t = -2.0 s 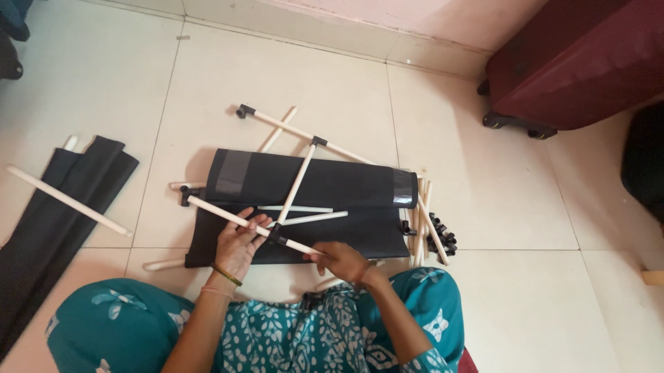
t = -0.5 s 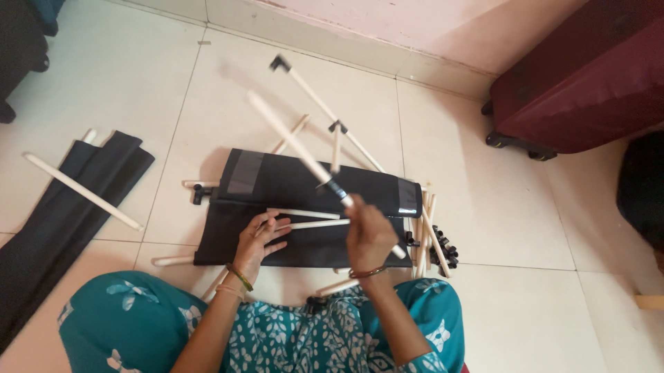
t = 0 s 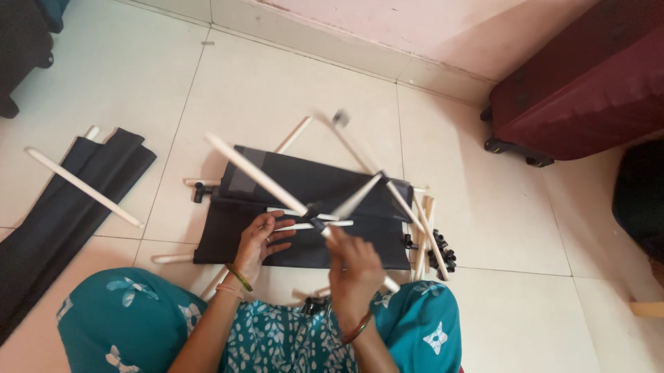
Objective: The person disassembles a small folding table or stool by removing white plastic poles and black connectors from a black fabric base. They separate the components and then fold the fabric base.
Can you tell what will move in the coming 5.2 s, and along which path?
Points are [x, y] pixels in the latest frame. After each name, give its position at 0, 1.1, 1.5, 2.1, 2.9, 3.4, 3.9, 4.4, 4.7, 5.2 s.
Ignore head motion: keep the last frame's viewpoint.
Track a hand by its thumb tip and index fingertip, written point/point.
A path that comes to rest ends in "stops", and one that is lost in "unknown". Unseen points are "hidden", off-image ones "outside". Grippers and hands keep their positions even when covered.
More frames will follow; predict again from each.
short white pole: [257, 174] [273, 199] [276, 197] [275, 197] [241, 209] [218, 216] [264, 198] [265, 208] [236, 200] [291, 212]
short white pole: [361, 259] [325, 294] [320, 286] [318, 286] [268, 312] [289, 298] [302, 306] [302, 298] [304, 289] [404, 257]
long white pole: [355, 198] [331, 196] stops
black multi-way connector: [314, 219] [299, 246] [299, 244] [299, 245] [256, 268] [259, 267] [282, 247] [285, 260] stops
left hand: [271, 218]/[281, 215] [290, 241]/[295, 215] [296, 240]/[295, 218] [297, 239]/[291, 220] [258, 219]/[267, 235] [253, 221]/[261, 237] [273, 233]/[287, 234] [294, 234]/[290, 241] [276, 223]/[269, 233] [290, 238]/[280, 225]
right hand: [334, 243]/[331, 224] [326, 283]/[306, 286] [321, 281]/[308, 285] [314, 283]/[305, 289] [271, 306]/[277, 337] [285, 303]/[293, 309] [303, 290]/[310, 317] [299, 293]/[299, 307] [306, 295]/[316, 299] [397, 255]/[397, 249]

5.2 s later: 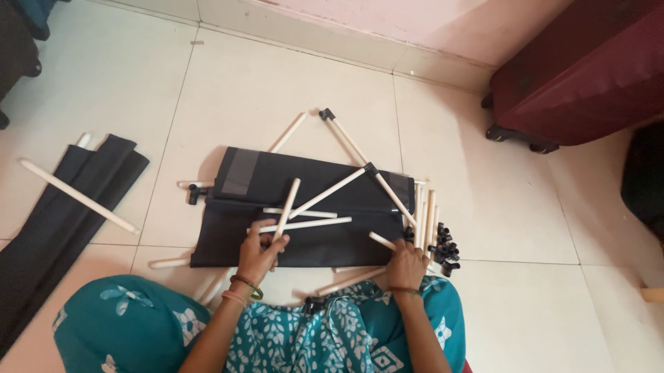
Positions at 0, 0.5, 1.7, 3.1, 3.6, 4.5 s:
short white pole: [286, 210] [320, 268] [289, 290] [385, 251] [385, 233] [389, 242]
long white pole: [327, 193] [327, 193] [327, 193] [327, 193] [327, 193] [250, 230]
short white pole: [351, 141] [351, 141] [351, 141] [351, 141] [351, 141] [287, 145]
short white pole: [396, 200] [396, 200] [396, 200] [396, 200] [394, 196] [343, 228]
black multi-way connector: [282, 255] [281, 252] [264, 242] [296, 258] [295, 255] [299, 253]
black multi-way connector: [370, 168] [370, 168] [370, 168] [370, 168] [370, 168] [315, 188]
black corner connector: [327, 114] [327, 114] [327, 114] [327, 114] [327, 114] [255, 104]
left hand: [287, 237]/[276, 224] [304, 255]/[293, 258] [270, 230]/[268, 244] [306, 270]/[303, 249] [304, 262]/[302, 242] [287, 234]/[282, 217]
right hand: [396, 250]/[395, 244] [336, 268]/[334, 261] [300, 304]/[305, 309] [401, 262]/[400, 253] [394, 228]/[408, 212] [364, 253]/[355, 249]

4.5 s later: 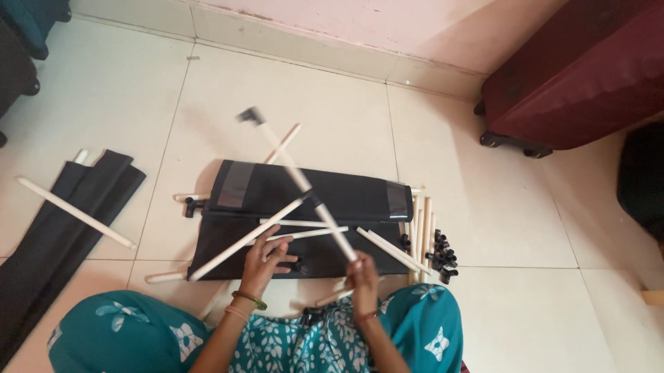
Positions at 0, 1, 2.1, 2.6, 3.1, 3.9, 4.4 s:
long white pole: [247, 239] [203, 269] [163, 274] [191, 225] [272, 212] [263, 198] [266, 200]
short white pole: [282, 155] [259, 202] [249, 191] [289, 212] [325, 269] [314, 267] [315, 267]
short white pole: [338, 235] [288, 295] [292, 297] [355, 256] [355, 263] stops
black multi-way connector: [310, 197] [274, 247] [263, 244] [271, 253] [284, 280] [273, 272] hidden
black corner connector: [250, 116] [241, 160] [230, 141] [302, 166] [365, 254] [361, 254] [363, 261]
left hand: [283, 242]/[278, 226] [268, 238]/[288, 234] [265, 231]/[279, 237] [282, 249]/[290, 251] [295, 286]/[304, 280] [286, 245]/[289, 272] [293, 256]/[288, 270]
right hand: [360, 260]/[351, 256] [296, 297]/[294, 315] [305, 312]/[296, 325] [361, 275]/[364, 267] [376, 248]/[370, 245] [371, 261]/[372, 245] [377, 262]/[375, 250]

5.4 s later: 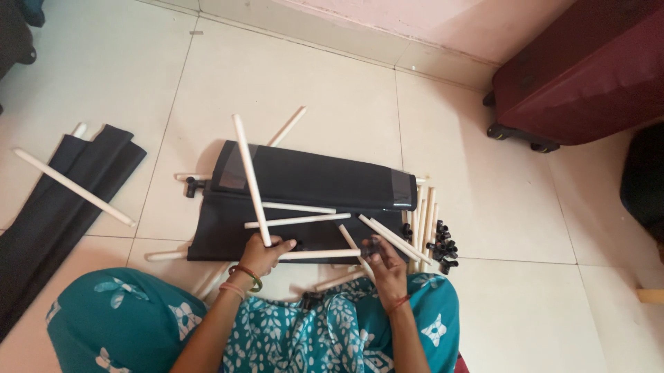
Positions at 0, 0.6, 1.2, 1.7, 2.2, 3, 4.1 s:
long white pole: [252, 180] [227, 181] [191, 192] [199, 190] [183, 194] [160, 204] [169, 210]
short white pole: [320, 254] [315, 265] [312, 251] [312, 250] [305, 252] [296, 236] [300, 244]
black multi-way connector: hidden [269, 244] [261, 235] [262, 235] [258, 232] [247, 231] [251, 236]
black corner connector: [370, 249] [359, 267] [354, 273] [352, 274] [340, 281] [338, 261] [344, 267]
left hand: [293, 242]/[284, 253] [291, 236]/[284, 249] [279, 226]/[289, 220] [280, 225]/[288, 218] [275, 222]/[280, 221] [262, 216]/[267, 214] [262, 219]/[266, 219]
right hand: [371, 254]/[372, 238] [356, 254]/[351, 250] [354, 257]/[348, 267] [351, 258]/[346, 268] [337, 265]/[335, 274] [355, 253]/[335, 262] [349, 265]/[353, 255]

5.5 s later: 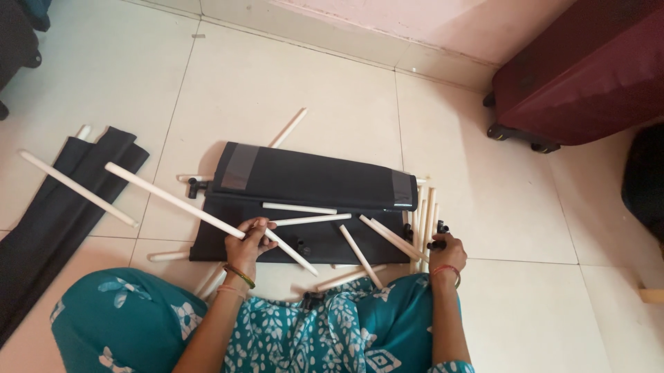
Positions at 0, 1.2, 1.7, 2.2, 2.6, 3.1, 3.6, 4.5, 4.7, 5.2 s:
long white pole: [175, 200] [249, 188] [336, 243] [328, 257] [302, 262] [307, 260] [317, 245] [330, 235] [326, 235] [312, 242]
short white pole: [290, 252] [363, 229] [322, 248] stops
black multi-way connector: [250, 236] [280, 249] [281, 256] [272, 238] [265, 231] [263, 228] [245, 241] [306, 278] stops
left hand: [265, 220]/[268, 221] [294, 240]/[292, 235] [289, 257]/[291, 245] [292, 236]/[285, 223] [260, 215]/[269, 208] [259, 220]/[264, 209] [252, 215]/[244, 222] [310, 280]/[306, 273] [308, 264]/[304, 260] [295, 251]/[295, 248]
right hand: [440, 245]/[435, 236] [364, 254]/[367, 243] [392, 246]/[374, 239] [374, 252]/[366, 256] [331, 284]/[319, 291] [334, 285]/[323, 284] [350, 263]/[349, 250] [346, 261]/[350, 254] [339, 261]/[347, 252] [328, 273]/[334, 257]

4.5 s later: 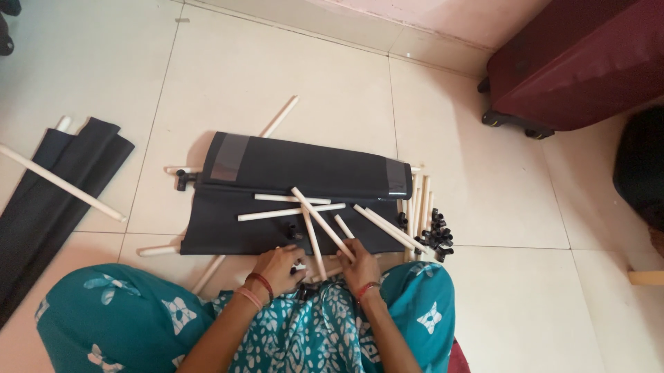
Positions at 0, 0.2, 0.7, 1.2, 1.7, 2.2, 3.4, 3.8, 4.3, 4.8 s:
long white pole: [324, 225] [320, 225] [306, 232] [328, 212] [321, 224] [308, 242] stops
short white pole: [313, 241] [313, 241] [313, 241] [319, 257] [322, 266] stops
black multi-way connector: [293, 231] [293, 231] [291, 228] [293, 229] [291, 257] [288, 284] stops
black multi-way connector: [295, 270] [268, 275] stops
long white pole: [61, 182] [61, 182] [61, 182] [61, 182] [61, 182] [61, 182] [270, 245] [270, 258] stops
black corner connector: [185, 179] [185, 179] [185, 179] [185, 179] [185, 179] [185, 179] [185, 179] [185, 179] [181, 177] [187, 193]
left hand: [304, 271]/[300, 263] [301, 255]/[298, 251] [289, 241]/[289, 239] [290, 251]/[287, 211] [310, 274]/[310, 264] [209, 201]/[207, 188] [224, 251]/[232, 245] [236, 232]/[243, 225] [189, 202]/[191, 172] [188, 196]/[190, 194]
right hand: [340, 251]/[344, 244] [333, 251]/[341, 242] [323, 263]/[328, 247] [349, 247]/[350, 232] [351, 254]/[345, 239] [353, 257]/[343, 248] [352, 255]/[342, 245] [352, 254]/[342, 245] [352, 256]/[343, 248] [338, 256]/[334, 247]

